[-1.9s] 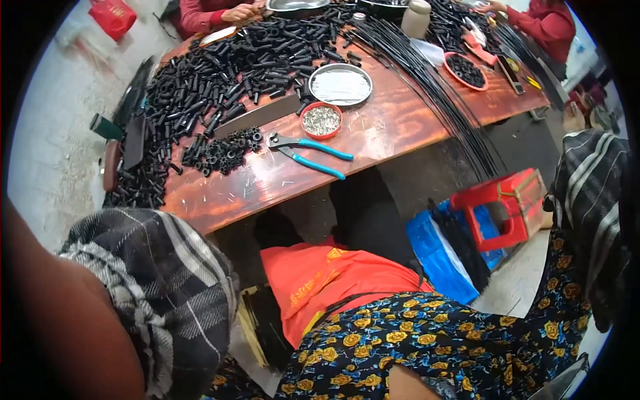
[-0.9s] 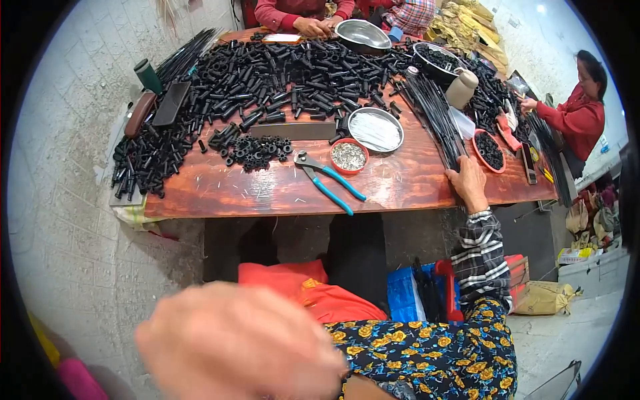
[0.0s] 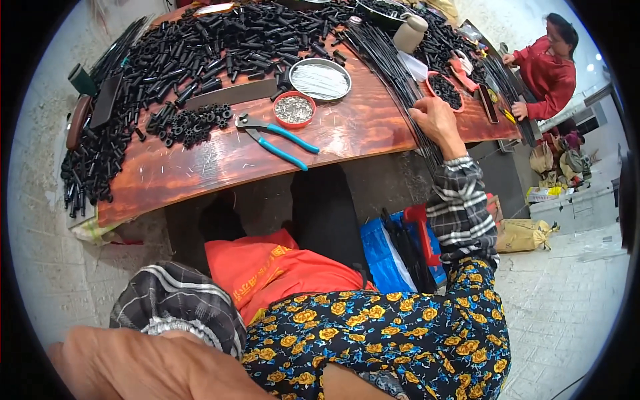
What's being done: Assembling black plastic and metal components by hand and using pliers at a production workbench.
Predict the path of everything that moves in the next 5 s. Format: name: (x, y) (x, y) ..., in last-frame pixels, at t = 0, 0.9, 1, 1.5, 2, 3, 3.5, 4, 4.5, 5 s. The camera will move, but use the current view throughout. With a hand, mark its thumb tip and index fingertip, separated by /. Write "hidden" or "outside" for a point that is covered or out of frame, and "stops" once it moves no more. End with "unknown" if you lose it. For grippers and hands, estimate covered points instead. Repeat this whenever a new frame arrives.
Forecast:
bunch of long black ribs: hidden (408, 91) (412, 88) (424, 91) (419, 92) (437, 86) (465, 52) (421, 52) (391, 63) (248, 164)
right hand: (411, 110)/(419, 107) (410, 97)/(412, 97) (413, 93)/(415, 92) (425, 93)/(428, 93) (420, 97)/(423, 94) (434, 90)/(437, 88) (454, 43)/(452, 53) (425, 34)/(413, 45) (382, 66)/(373, 81) (314, 224)/(298, 227)

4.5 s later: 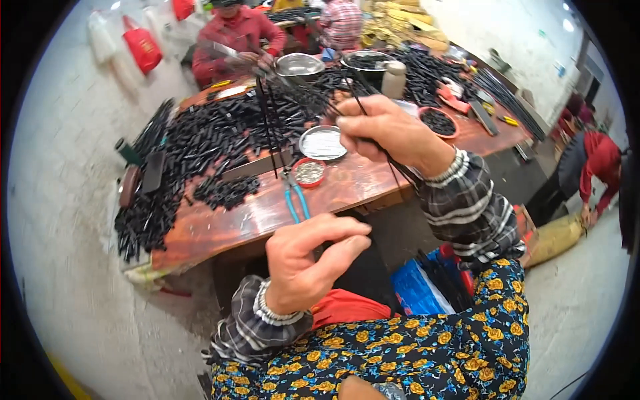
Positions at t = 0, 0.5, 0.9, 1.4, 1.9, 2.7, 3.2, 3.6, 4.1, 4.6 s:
bunch of long black ribs: (345, 118) (262, 206) (224, 235) (201, 240) (218, 217) (225, 223) (215, 220) (218, 217) (228, 222) (233, 209)
left hand: (350, 237)/(354, 229) (247, 170)/(268, 157) (189, 209)/(215, 176) (179, 213)/(203, 183) (231, 202)/(237, 172) (225, 214)/(232, 198) (222, 213)/(228, 195) (223, 212)/(229, 190) (227, 216)/(235, 193) (225, 192)/(238, 176)
right hand: (338, 123)/(339, 135) (312, 242)/(306, 249) (440, 147)/(448, 148) (418, 155)/(416, 155) (294, 234)/(287, 235) (259, 246)/(264, 247) (261, 216)/(265, 222) (246, 240)/(249, 240) (254, 231)/(260, 236) (266, 247)/(254, 254)

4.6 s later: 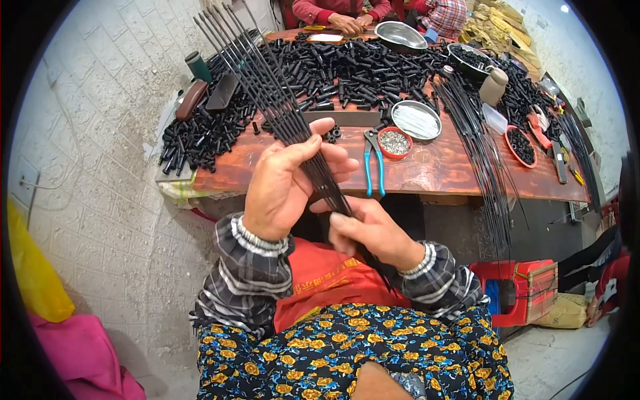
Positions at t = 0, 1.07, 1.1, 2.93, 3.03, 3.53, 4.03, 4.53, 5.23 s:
bunch of long black ribs: (310, 160) (346, 112) (348, 106) (337, 167) (358, 149) (356, 150) (358, 147) (352, 151) (350, 155)
thin silver wire: hidden hidden hidden hidden hidden hidden (419, 122) (374, 110) (369, 100)
left hand: (310, 138)/(328, 125) (347, 45)/(362, 47) (348, 42)/(364, 44) (353, 114)/(362, 113) (353, 113)/(361, 113) (352, 106)/(364, 104) (343, 104)/(354, 102) (351, 107)/(362, 103) (359, 108)/(371, 105)
right hand: (333, 214)/(312, 216) (337, 156)/(340, 157) (337, 147)/(340, 148) (336, 223)/(336, 215) (341, 225)/(342, 215) (424, 128)/(425, 127) (426, 120)/(424, 119) (402, 121)/(389, 110) (409, 114)/(380, 95)

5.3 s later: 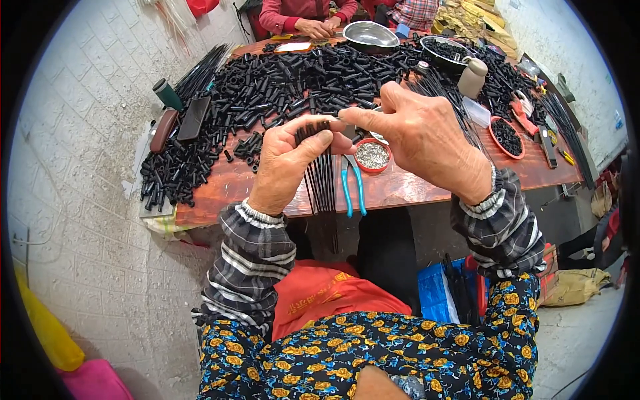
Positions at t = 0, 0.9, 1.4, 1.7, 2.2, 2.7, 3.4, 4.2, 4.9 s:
bunch of long black ribs: (321, 185) (325, 187) (325, 189) (326, 188) (325, 187) (327, 187) (333, 182) (329, 178) (324, 233)
thin silver wire: (335, 121) (340, 124) (336, 127) (335, 124) (330, 126) (328, 128) (316, 125) (328, 123) (300, 339)
left hand: (327, 132)/(339, 126) (342, 141)/(352, 130) (344, 147)/(348, 129) (342, 145)/(345, 133) (339, 135)/(342, 135) (339, 134)/(344, 137) (350, 135)/(358, 138) (310, 133)/(327, 105) (342, 176)/(339, 149)
right hand: (383, 126)/(347, 113) (378, 119)/(346, 121) (371, 124)/(345, 123) (372, 121)/(345, 120) (362, 122)/(339, 119) (358, 128)/(340, 123) (351, 118)/(327, 78) (313, 197)/(322, 188) (318, 252)/(331, 241)

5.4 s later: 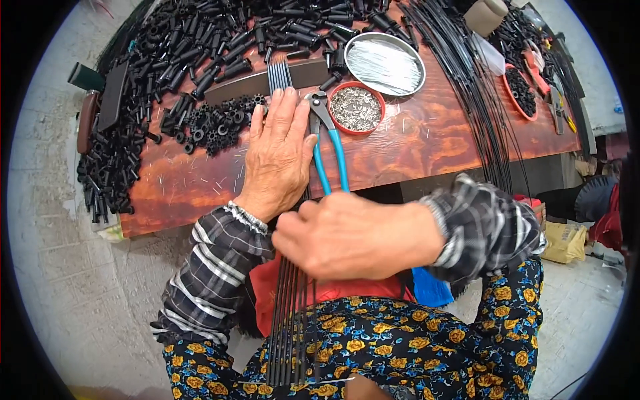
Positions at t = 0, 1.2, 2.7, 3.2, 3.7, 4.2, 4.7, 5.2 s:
thin silver wire: (295, 383) (298, 354) (296, 295) (290, 290) (284, 297) (279, 299) (274, 302) (269, 304)
thin silver wire: hidden (308, 63) (295, 62) stops
right hand: (313, 253)/(315, 237) (332, 63)/(319, 55) (320, 57)/(301, 55) (321, 58)/(301, 56) (321, 56)/(301, 55) (321, 57)/(300, 56) (323, 59)/(300, 57) (328, 59)/(300, 57)

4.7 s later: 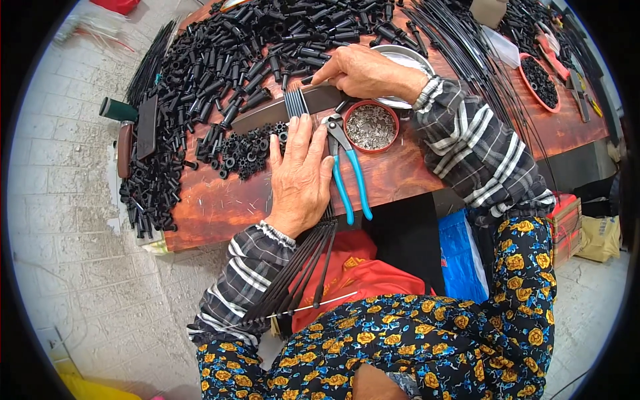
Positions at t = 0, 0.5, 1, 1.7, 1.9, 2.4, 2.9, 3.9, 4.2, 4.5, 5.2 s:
thin silver wire: (302, 308) (297, 309) (286, 316) (270, 324) (272, 324) (274, 323) (304, 317) (327, 299) (324, 297) (322, 299) (315, 302)
right hand: (336, 81)/(313, 82) (339, 80)/(313, 81) (336, 79)/(313, 80) (334, 80)/(315, 81) (336, 79)/(316, 81) (336, 79)/(316, 79) (333, 77)/(318, 78) (331, 78)/(294, 84) (332, 79)/(297, 85) stops

